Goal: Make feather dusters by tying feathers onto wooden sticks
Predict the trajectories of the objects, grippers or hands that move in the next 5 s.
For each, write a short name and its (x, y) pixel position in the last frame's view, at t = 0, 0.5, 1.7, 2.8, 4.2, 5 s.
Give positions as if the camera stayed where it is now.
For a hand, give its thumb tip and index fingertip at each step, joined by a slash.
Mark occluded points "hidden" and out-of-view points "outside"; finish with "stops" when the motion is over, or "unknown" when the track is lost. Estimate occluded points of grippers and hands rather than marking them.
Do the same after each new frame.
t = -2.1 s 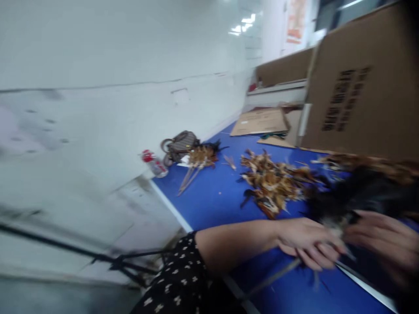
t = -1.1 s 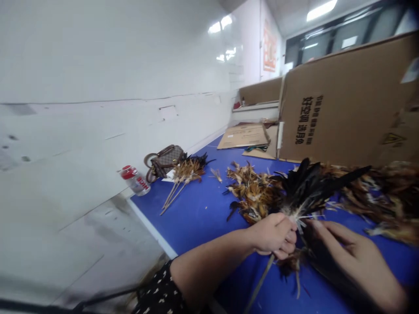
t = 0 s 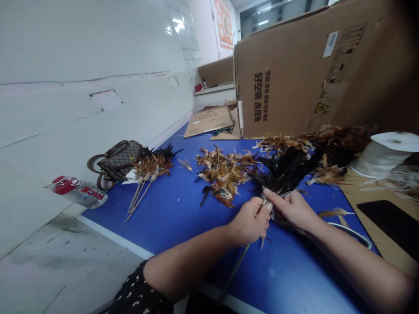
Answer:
wooden stick with black feathers: (268, 202) (265, 204) (262, 197) (268, 203) (263, 203) (261, 200)
left hand: (278, 204)/(266, 211) (274, 208)/(266, 215) (269, 211)/(268, 210) (271, 200)/(271, 213) unknown
right hand: (262, 190)/(284, 212) (259, 191)/(270, 210) (262, 198)/(272, 209) (261, 195)/(272, 210) (257, 199)/(271, 214) (261, 195)/(278, 215)

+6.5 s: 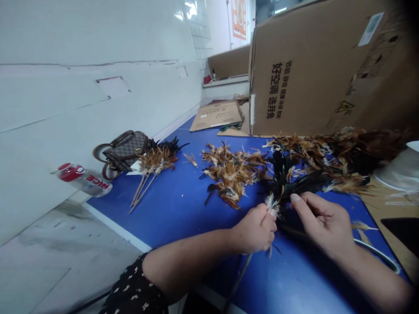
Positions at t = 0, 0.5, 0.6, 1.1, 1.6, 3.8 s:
wooden stick with black feathers: (273, 206) (273, 207) (274, 207) (275, 209) (268, 200) (324, 226)
left hand: (284, 211)/(272, 218) (282, 214)/(273, 220) (281, 214)/(274, 222) (285, 218)/(275, 225) (278, 202)/(268, 209) (355, 236)/(306, 240)
right hand: (291, 198)/(296, 216) (282, 206)/(277, 199) (281, 208)/(279, 207) (278, 216)/(280, 218) (287, 196)/(286, 196) (322, 187)/(289, 211)

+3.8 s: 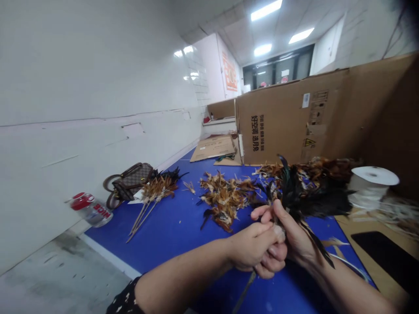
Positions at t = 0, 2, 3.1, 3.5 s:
wooden stick with black feathers: (282, 229) (271, 233) (250, 222) (250, 227)
left hand: (292, 229)/(273, 243) (274, 253)/(275, 251) (257, 227)/(250, 236) (257, 229)/(250, 241)
right hand: (277, 200)/(263, 222) (270, 210)/(251, 229) unknown

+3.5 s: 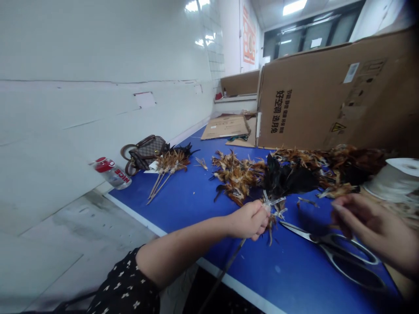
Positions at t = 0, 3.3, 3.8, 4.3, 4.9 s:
wooden stick with black feathers: (269, 204) (287, 239) (267, 202) (275, 214) (272, 197)
piece of white tying ribbon: hidden (287, 230) (281, 223) (275, 217) (275, 198)
left hand: (277, 206)/(267, 216) (280, 252)/(277, 251) (266, 209)/(260, 212) (278, 234)/(269, 234) (277, 208)/(274, 207)
right hand: (323, 212)/(324, 215) (285, 221)/(303, 224) unknown

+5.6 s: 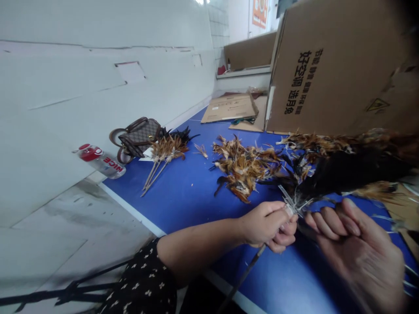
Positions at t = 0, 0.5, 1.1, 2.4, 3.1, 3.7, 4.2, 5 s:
wooden stick with black feathers: (292, 206) (284, 198) (295, 220) (290, 227) (289, 230) stops
piece of white tying ribbon: (295, 211) (287, 203) (298, 232) (289, 229) (286, 236) (286, 234) (286, 233) (285, 231)
left hand: (306, 212)/(290, 222) (298, 201)/(286, 209) (297, 230)/(284, 235) (289, 225)/(287, 226) (293, 224)/(289, 225) (297, 226)/(287, 231) (294, 228)/(288, 224) (283, 229)/(286, 233)
right hand: (344, 200)/(355, 236) (337, 196)/(339, 228) (322, 205)/(311, 227) (305, 202)/(301, 215) unknown

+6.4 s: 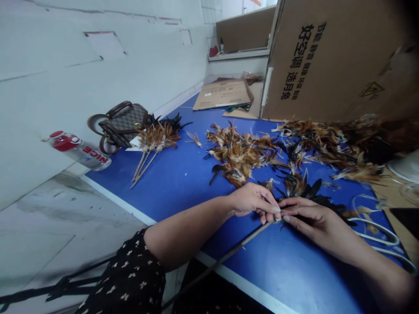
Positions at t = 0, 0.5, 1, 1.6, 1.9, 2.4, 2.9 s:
piece of white tying ribbon: (278, 215) (279, 217) (285, 208) (279, 217) (279, 214) (280, 216) (283, 216)
right hand: (285, 219)/(276, 216) (285, 217)/(277, 215) (285, 219)/(275, 217) (287, 220)/(278, 221) (286, 223)/(277, 217) (286, 221)/(277, 222) (286, 225)/(277, 227)

